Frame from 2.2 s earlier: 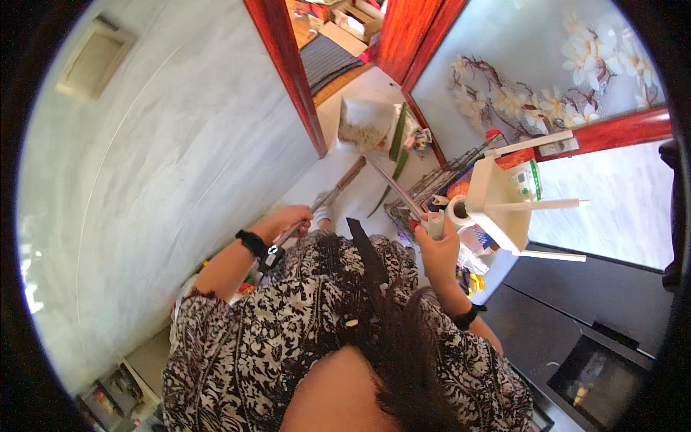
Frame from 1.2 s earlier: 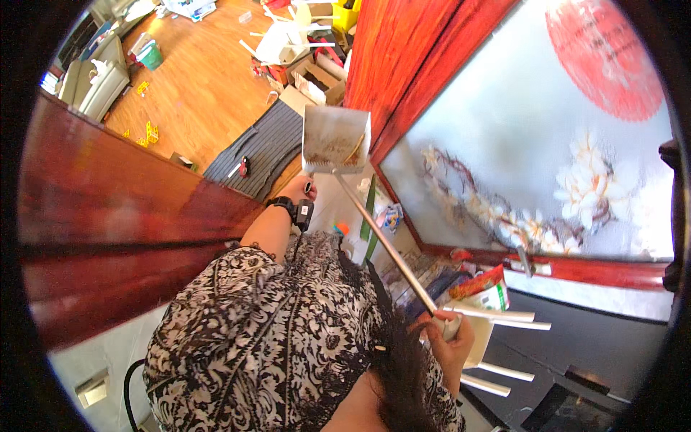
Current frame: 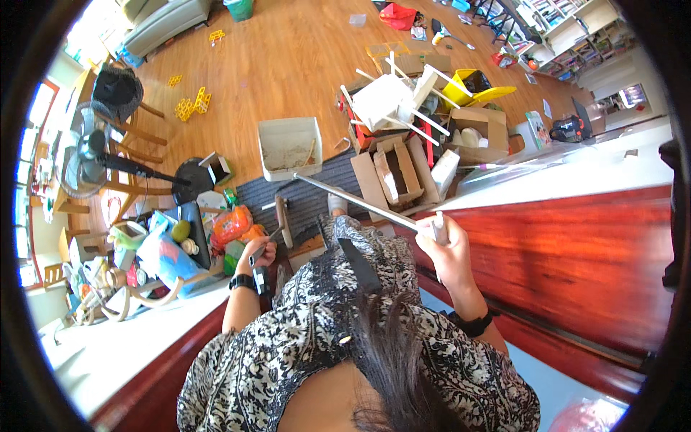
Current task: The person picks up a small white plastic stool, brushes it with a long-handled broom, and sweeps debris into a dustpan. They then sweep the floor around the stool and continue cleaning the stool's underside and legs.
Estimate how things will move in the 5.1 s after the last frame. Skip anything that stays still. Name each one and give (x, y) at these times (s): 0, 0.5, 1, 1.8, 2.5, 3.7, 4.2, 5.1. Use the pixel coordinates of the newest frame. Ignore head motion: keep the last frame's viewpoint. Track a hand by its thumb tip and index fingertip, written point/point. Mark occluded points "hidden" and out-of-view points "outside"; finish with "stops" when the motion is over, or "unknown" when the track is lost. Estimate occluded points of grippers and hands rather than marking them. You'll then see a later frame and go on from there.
white long-handled dustpan: (290, 149) (282, 26) outside (473, 60) (497, 106) (508, 125) (504, 135) (479, 169)
beige broom with metal handle: (281, 224) (241, 184) (245, 88) (415, 49) (467, 108) (464, 152) (475, 153) (461, 142)
left hand: (267, 236)/(266, 243) (226, 188)/(223, 192) (226, 90)/(222, 90) (413, 34)/(413, 30) (458, 86)/(459, 89) (481, 132)/(477, 139) (500, 135)/(493, 144) (485, 119)/(478, 129)
right hand: (419, 236)/(421, 229) (365, 86)/(367, 83) (367, 25)/(372, 28) (414, 45)/(412, 51) (440, 56)/(436, 61) (440, 31)/(434, 35) (450, 54)/(444, 58) (410, 92)/(412, 87)

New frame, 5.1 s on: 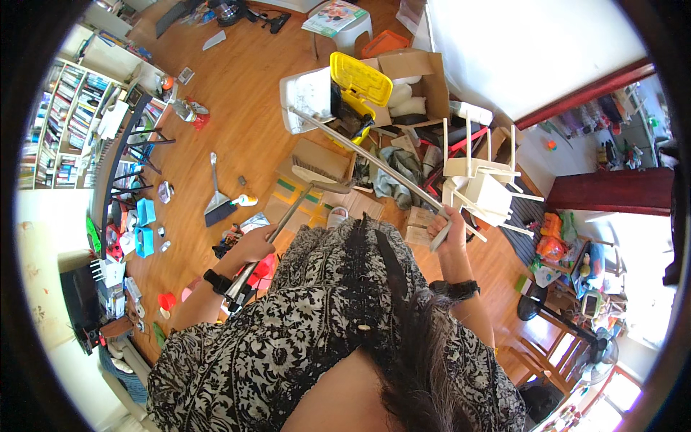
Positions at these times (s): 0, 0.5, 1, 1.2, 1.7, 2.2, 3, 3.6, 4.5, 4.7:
white long-handled dustpan: (307, 100) (311, 89) (308, 91) (314, 100) (374, 161) (453, 239) (436, 209) (428, 222) stops
beige broom with metal handle: (317, 181) (323, 183) (323, 184) (320, 181) (330, 184) (338, 239) (387, 246) (461, 221) (477, 198) (470, 173)
white plastic stool with tray top: (490, 199) (490, 199) (490, 199) (490, 199) (490, 199) (490, 199) (490, 199) (490, 199) (491, 137) (507, 225)
white plastic rack tier with legs: (477, 170) (477, 170) (477, 170) (477, 170) (477, 170) (477, 170) (477, 170) (477, 170) (384, 152) (327, 329)
left hand: (272, 250)/(281, 228) (275, 251)/(282, 228) (273, 251)/(279, 231) (269, 244)/(272, 225) (278, 232)/(284, 223) (303, 289)/(299, 291) (336, 287)/(334, 290) (444, 238)/(435, 241) (423, 124)/(422, 124) (345, 181)/(366, 178)
right hand: (447, 205)/(447, 216) (435, 218)/(432, 230) (432, 219)/(431, 231) (441, 203)/(437, 212) (502, 295)/(502, 284) (539, 310)/(547, 300) (493, 242)/(501, 233) (443, 243)/(442, 248) (465, 278)/(463, 287) (468, 239)/(458, 248)

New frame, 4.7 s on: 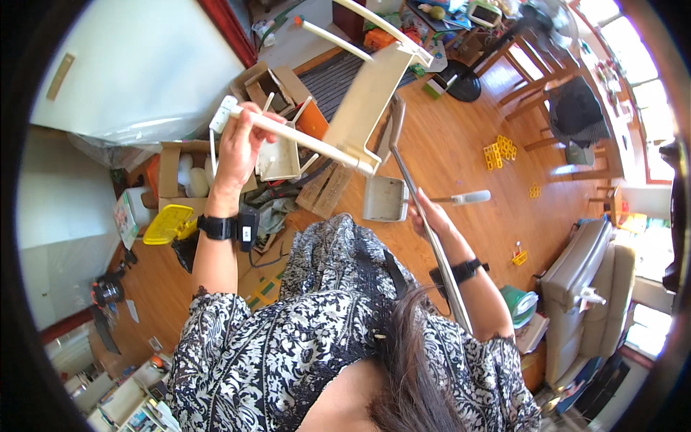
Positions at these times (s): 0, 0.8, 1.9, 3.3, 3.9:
beige broom with metal handle: (393, 130) (388, 210) (328, 101) (301, 157) (291, 154)
white plastic stool with tray top: (367, 103) (312, 184) (265, 162) (269, 162) (257, 164)
left hand: (238, 116)/(258, 116) (227, 202)/(237, 201) (247, 198)/(247, 182) (244, 183)/(236, 168) (248, 194)/(240, 177)
right hand: (411, 192)/(406, 207) (354, 186)/(356, 192) (393, 200)/(393, 202) (404, 228)/(420, 223) (391, 245)/(406, 239)

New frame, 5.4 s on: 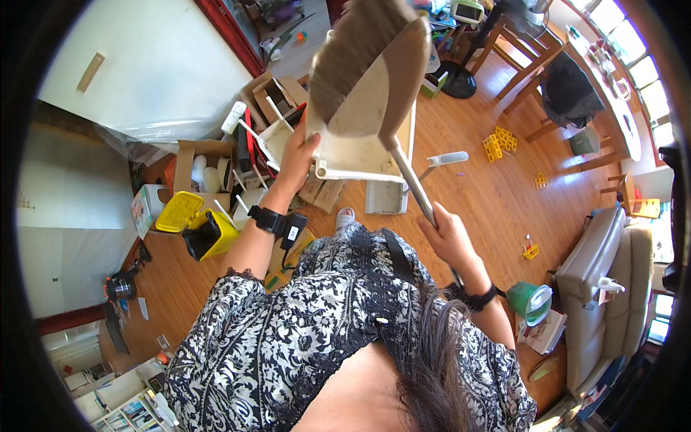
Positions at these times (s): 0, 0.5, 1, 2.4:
beige broom with metal handle: (373, 92) (364, 106) (347, 108) (359, 85)
white plastic stool with tray top: (361, 121) (332, 98) (334, 108) (322, 111)
left hand: (318, 135)/(320, 121) (295, 123)/(297, 113) (279, 124)/(278, 110) (285, 133)/(283, 117)
right hand: (422, 218)/(436, 223) (426, 228)/(441, 230) (436, 221)/(452, 222) (425, 210)/(442, 215)

